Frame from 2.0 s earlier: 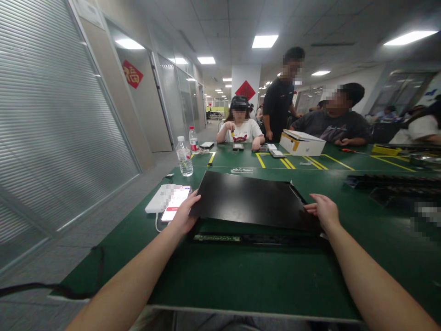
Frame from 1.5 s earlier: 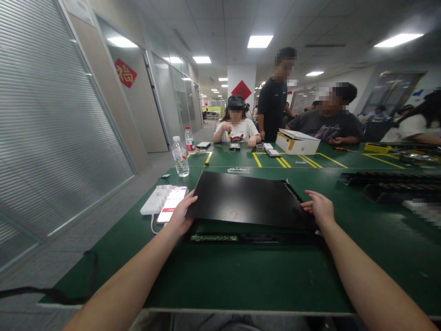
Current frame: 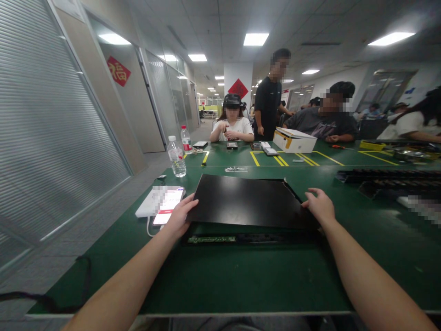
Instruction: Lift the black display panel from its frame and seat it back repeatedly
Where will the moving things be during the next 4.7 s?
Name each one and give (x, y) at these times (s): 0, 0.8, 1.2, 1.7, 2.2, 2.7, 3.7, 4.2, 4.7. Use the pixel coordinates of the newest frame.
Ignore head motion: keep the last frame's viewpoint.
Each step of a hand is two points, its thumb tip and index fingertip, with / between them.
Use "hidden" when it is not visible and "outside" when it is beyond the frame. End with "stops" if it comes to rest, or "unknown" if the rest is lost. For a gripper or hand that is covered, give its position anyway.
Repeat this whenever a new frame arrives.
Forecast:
left hand: (201, 201)/(203, 192) (202, 202)/(203, 193) (202, 202)/(203, 193) (202, 202)/(203, 193) (202, 203)/(204, 193) (202, 203)/(203, 193) (202, 202)/(203, 192) (202, 202)/(202, 195) (201, 208)/(201, 201)
right hand: (306, 194)/(308, 190) (304, 198)/(305, 191) (304, 198)/(304, 191) (304, 198)/(304, 191) (304, 198)/(303, 192) (304, 199)/(302, 193) (303, 199)/(299, 198) stops

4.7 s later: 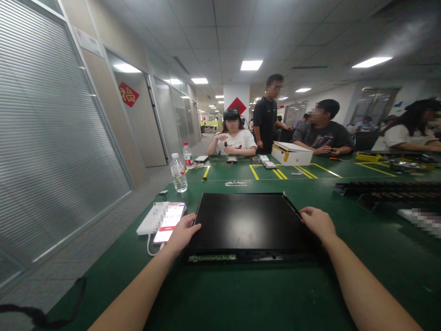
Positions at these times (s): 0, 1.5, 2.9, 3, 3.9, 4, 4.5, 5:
left hand: (202, 224)/(202, 216) (204, 234)/(204, 219) (203, 252)/(211, 241) (204, 251)/(211, 237) (207, 248)/(213, 230) (209, 237)/(211, 223) (197, 225)/(203, 219) (196, 224)/(203, 219)

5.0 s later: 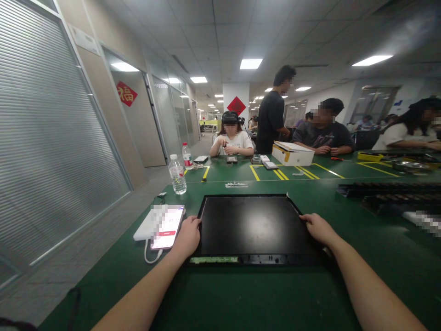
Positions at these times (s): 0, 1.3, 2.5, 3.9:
left hand: (195, 228)/(203, 222) (195, 225)/(203, 219) (195, 226)/(200, 213) (202, 224)/(198, 211)

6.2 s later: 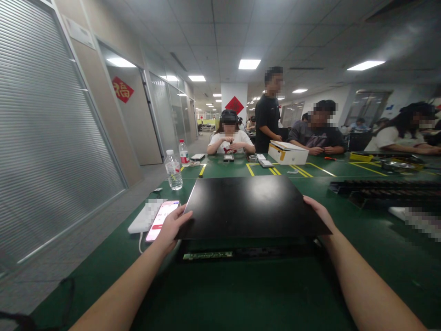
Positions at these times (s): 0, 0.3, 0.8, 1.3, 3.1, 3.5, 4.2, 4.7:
black display panel: (247, 206) (249, 207) (270, 197) hidden (324, 199) (322, 197) (322, 197) (308, 194)
left hand: (195, 212)/(195, 203) (196, 212)/(197, 207) (197, 213)/(199, 208) (206, 230)/(209, 222) (204, 234)/(207, 222) stops

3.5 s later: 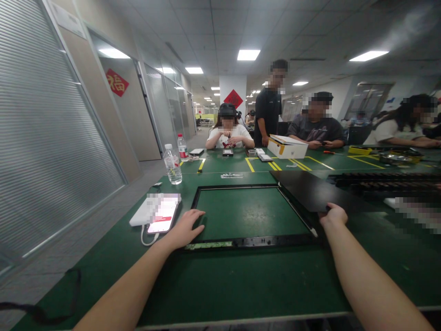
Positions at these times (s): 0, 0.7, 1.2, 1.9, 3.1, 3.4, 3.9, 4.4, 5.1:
black display panel: (319, 189) (319, 189) (306, 187) (285, 184) (250, 198) (247, 199) (232, 199) (230, 200) (234, 201)
left hand: (204, 226)/(206, 215) (204, 226)/(207, 215) (204, 226)/(207, 215) (203, 218)/(204, 209) (192, 202)/(196, 196) (190, 205)/(191, 200) (182, 202)/(184, 194) (185, 199)/(186, 186) (188, 201)/(188, 187)

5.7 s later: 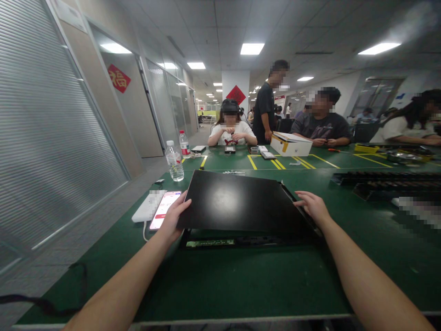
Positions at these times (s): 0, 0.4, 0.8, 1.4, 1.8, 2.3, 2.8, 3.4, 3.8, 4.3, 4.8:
left hand: (194, 201)/(195, 187) (198, 202)/(198, 190) (199, 203)/(199, 193) (196, 202)/(195, 196) (192, 202)/(194, 188) (196, 209)/(197, 196) (202, 211)/(196, 199) (203, 212)/(197, 201) (198, 201)/(200, 197) (196, 200)/(200, 197) (196, 200)/(199, 194)

